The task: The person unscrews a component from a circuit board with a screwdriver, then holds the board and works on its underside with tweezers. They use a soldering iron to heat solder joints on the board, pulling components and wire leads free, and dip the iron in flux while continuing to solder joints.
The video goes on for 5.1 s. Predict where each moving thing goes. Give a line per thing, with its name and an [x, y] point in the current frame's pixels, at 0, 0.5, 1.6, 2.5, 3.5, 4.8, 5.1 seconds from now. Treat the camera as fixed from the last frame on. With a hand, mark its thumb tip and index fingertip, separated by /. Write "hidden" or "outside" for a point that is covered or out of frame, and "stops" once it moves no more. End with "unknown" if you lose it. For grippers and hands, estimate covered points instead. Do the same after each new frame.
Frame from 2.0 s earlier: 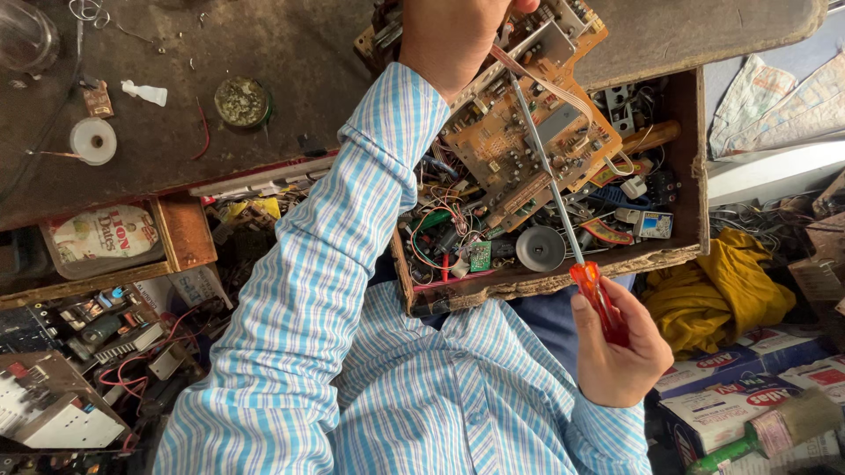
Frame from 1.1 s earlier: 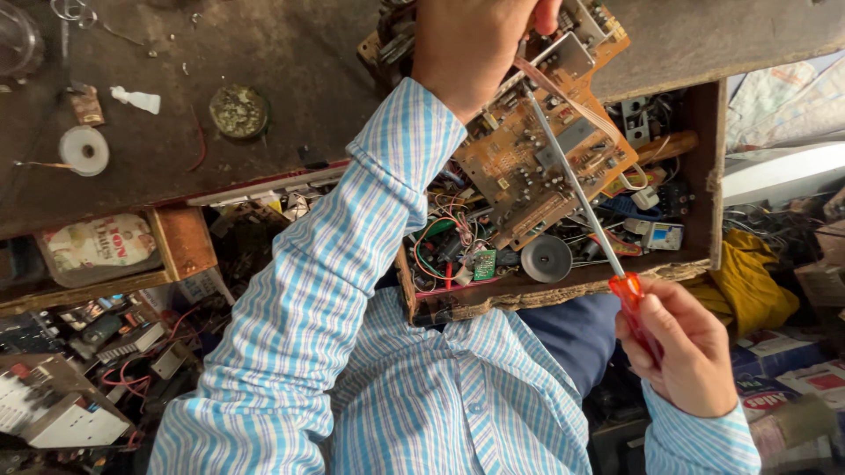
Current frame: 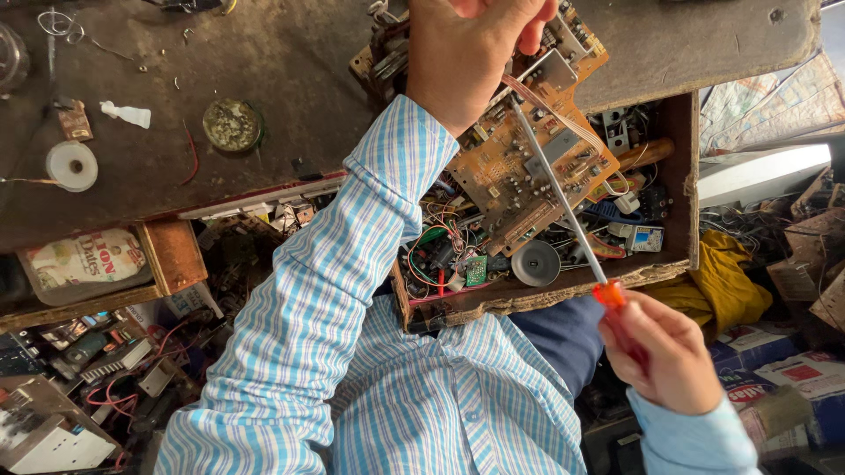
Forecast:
right hand: [621, 303]/[609, 286] [612, 313]/[620, 281] [608, 306]/[634, 280] [621, 302]/[623, 281] [606, 306]/[610, 277] [607, 307]/[626, 277] [601, 307]/[623, 277]

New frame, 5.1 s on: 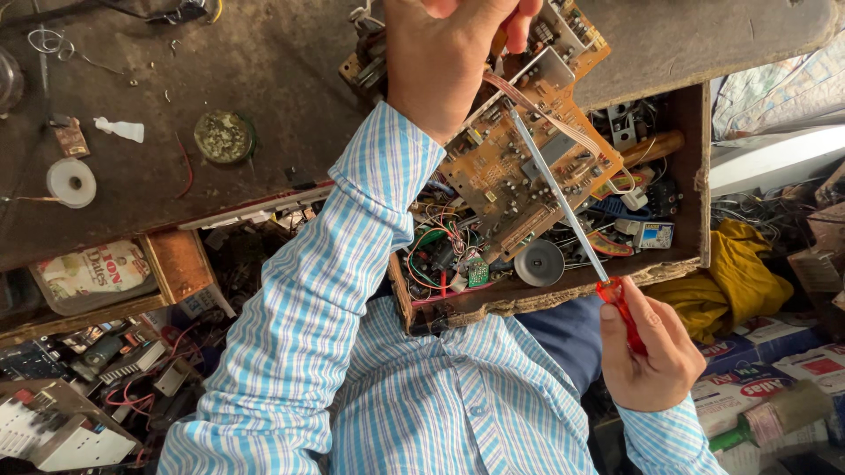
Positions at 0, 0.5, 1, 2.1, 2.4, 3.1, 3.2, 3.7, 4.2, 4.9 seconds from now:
circuit board, orange top and green underside: [510, 135] [510, 135] [510, 135] [510, 135] [510, 135] [510, 135] [510, 135] [510, 135] [510, 135] [497, 111]
long red-handled screwdriver: [605, 277] [592, 283] [585, 290] [613, 273] [618, 277] [589, 274] [590, 281] [800, 271] [683, 296] [560, 262]
red-handled pliers: [499, 44] [497, 44] [496, 44] [492, 45] [495, 45] [477, 14] [456, 37] [500, 149] [531, 225] [531, 225]
left hand: outside/[523, 12] outside/[524, 10] outside/[521, 14] outside/[514, 7] outside/[518, 11] outside outside [587, 332]/[555, 298] [412, 245]/[419, 237] [346, 103]/[329, 31]
right hand: [608, 305]/[631, 275] [596, 312]/[616, 281] [603, 323]/[599, 297] [613, 303]/[633, 275] [638, 290]/[617, 284] [628, 311]/[584, 314] [632, 329]/[589, 321] [744, 333]/[767, 301] [724, 308]/[730, 268] [599, 167]/[602, 150]

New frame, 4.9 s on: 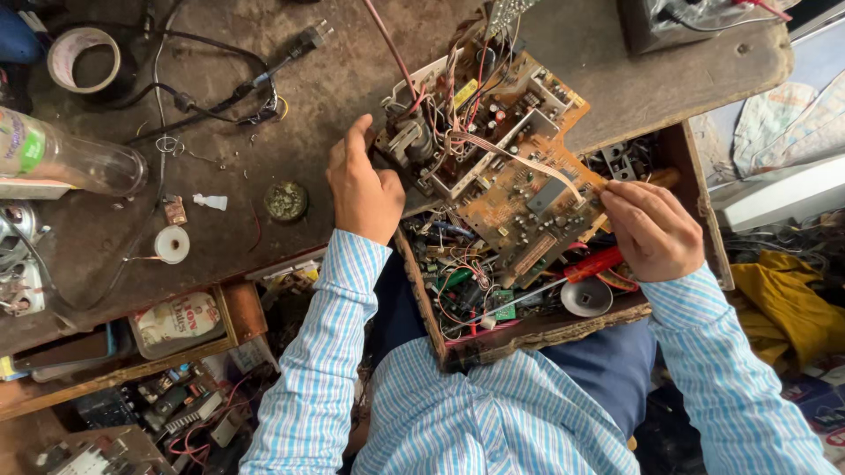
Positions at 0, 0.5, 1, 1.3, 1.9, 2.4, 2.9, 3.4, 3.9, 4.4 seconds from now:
circuit board, orange top and green underside: [499, 158] [527, 201] [500, 130] [496, 122] [501, 127] [493, 127] [491, 118] [492, 118] [491, 126] [492, 127]
left hand: [378, 171]/[364, 117] [292, 186]/[294, 178] [339, 78]/[345, 75] [336, 77]/[343, 75] [335, 88]/[340, 85] [318, 82]/[317, 79] [448, 149]/[443, 139] [457, 150]/[437, 125] [368, 129]/[387, 134] [361, 135]/[378, 128]
right hand: [610, 204]/[608, 188] [664, 230]/[681, 210] [598, 136]/[603, 101] [586, 168]/[612, 135] [507, 213]/[525, 163] [510, 222]/[509, 211] [508, 212]/[504, 205] [524, 214]/[518, 203] [531, 217]/[531, 196] [537, 201]/[548, 190]

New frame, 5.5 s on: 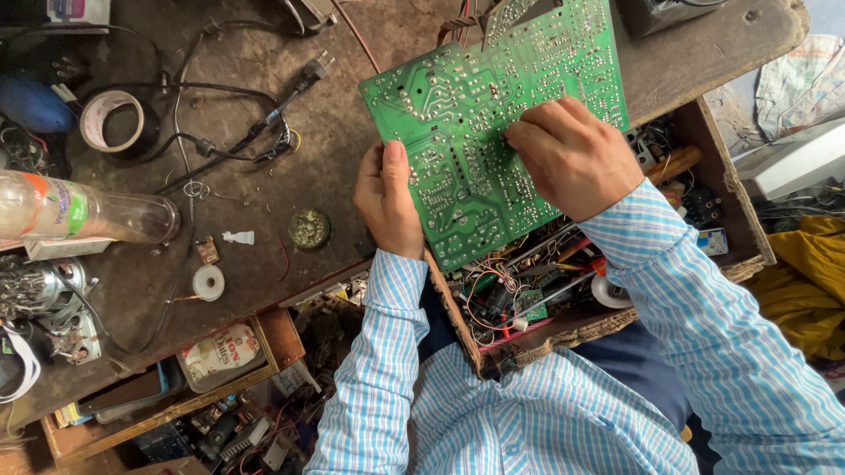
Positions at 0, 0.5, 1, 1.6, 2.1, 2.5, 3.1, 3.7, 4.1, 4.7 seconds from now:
circuit board, orange top and green underside: [495, 132] [494, 133] [493, 132] [470, 132] [459, 134] [451, 148] [453, 156] [458, 167] [457, 169] [469, 162]
left hand: [391, 148]/[402, 136] [390, 146]/[407, 139] [386, 146]/[408, 151] [357, 150]/[379, 139] [345, 153]/[367, 139] [337, 171]/[359, 154] [342, 180]/[359, 163] [369, 187]/[371, 163] [359, 183]/[370, 166] [352, 177]/[370, 161]
right hand: [524, 149]/[513, 133] [514, 140]/[511, 126] [632, 152]/[617, 161] [532, 245]/[534, 227] [516, 257]/[519, 247] [511, 271]/[514, 259] [514, 275]/[514, 264] [518, 283]/[516, 271] [517, 284]/[516, 274] [522, 274]/[524, 262]

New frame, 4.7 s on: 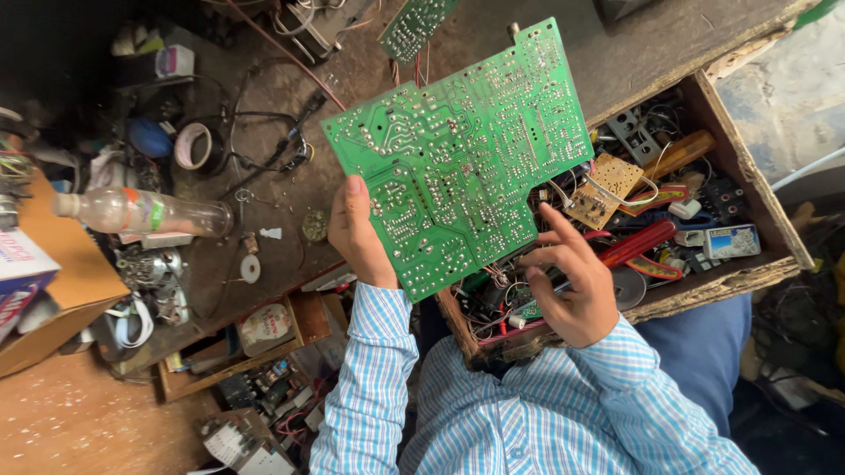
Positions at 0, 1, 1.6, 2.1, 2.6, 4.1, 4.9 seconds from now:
circuit board, orange top and green underside: [459, 161] [477, 156] [452, 151] [463, 173] [474, 195] stops
metal tweezers: hidden hidden hidden hidden hidden [580, 281] [706, 219]
wooden drawer full of tools and parts: [614, 231] [614, 231] [591, 237] [593, 224] [618, 246] stops
left hand: [348, 180]/[374, 164] [369, 170]/[393, 159] [340, 153]/[372, 141] unknown
right hand: [531, 273]/[530, 260] [591, 304]/[607, 299] [627, 342]/[613, 318] [648, 319]/[632, 290] outside [719, 289]/[725, 261] [690, 214]/[679, 216]

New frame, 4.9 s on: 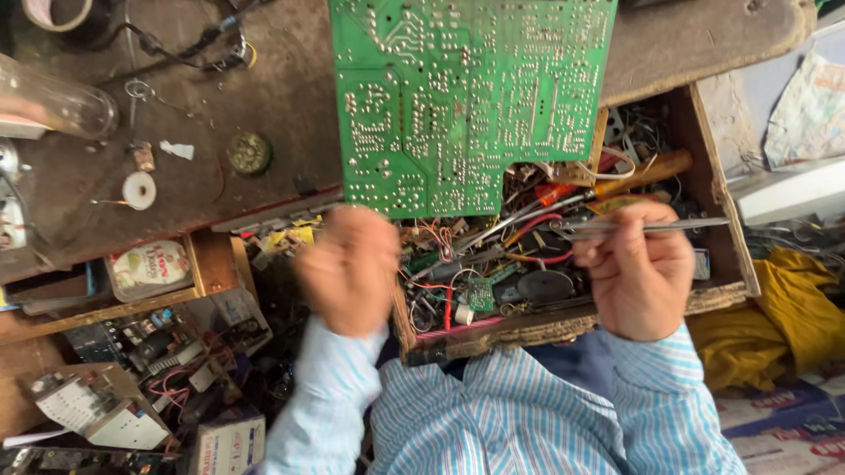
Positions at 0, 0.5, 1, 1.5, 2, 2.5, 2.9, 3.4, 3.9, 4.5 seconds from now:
circuit board, orange top and green underside: [465, 92] [457, 115] [450, 129] [446, 132] [445, 130] [440, 132] [443, 131] [451, 135] stops
metal tweezers: [644, 226] [567, 168] [508, 211] [498, 211] [499, 215] [498, 213] [498, 236] [503, 243] [498, 227] [494, 228]
left hand: [366, 207]/[382, 237] [316, 91]/[362, 103] [317, 123]/[353, 117] [311, 140]/[346, 129] [310, 139]/[342, 124] [305, 142]/[339, 130] [312, 151]/[348, 139] [320, 159]/[346, 135] [324, 168]/[342, 136] [324, 165]/[350, 143]
right hand: [633, 219]/[622, 219] [521, 149]/[536, 140] [483, 180]/[504, 181] [470, 183]/[492, 182] [466, 178]/[490, 184] [468, 176]/[494, 186] [466, 191]/[490, 196] [469, 193]/[494, 199] [468, 186]/[488, 189] [469, 191]/[485, 191]

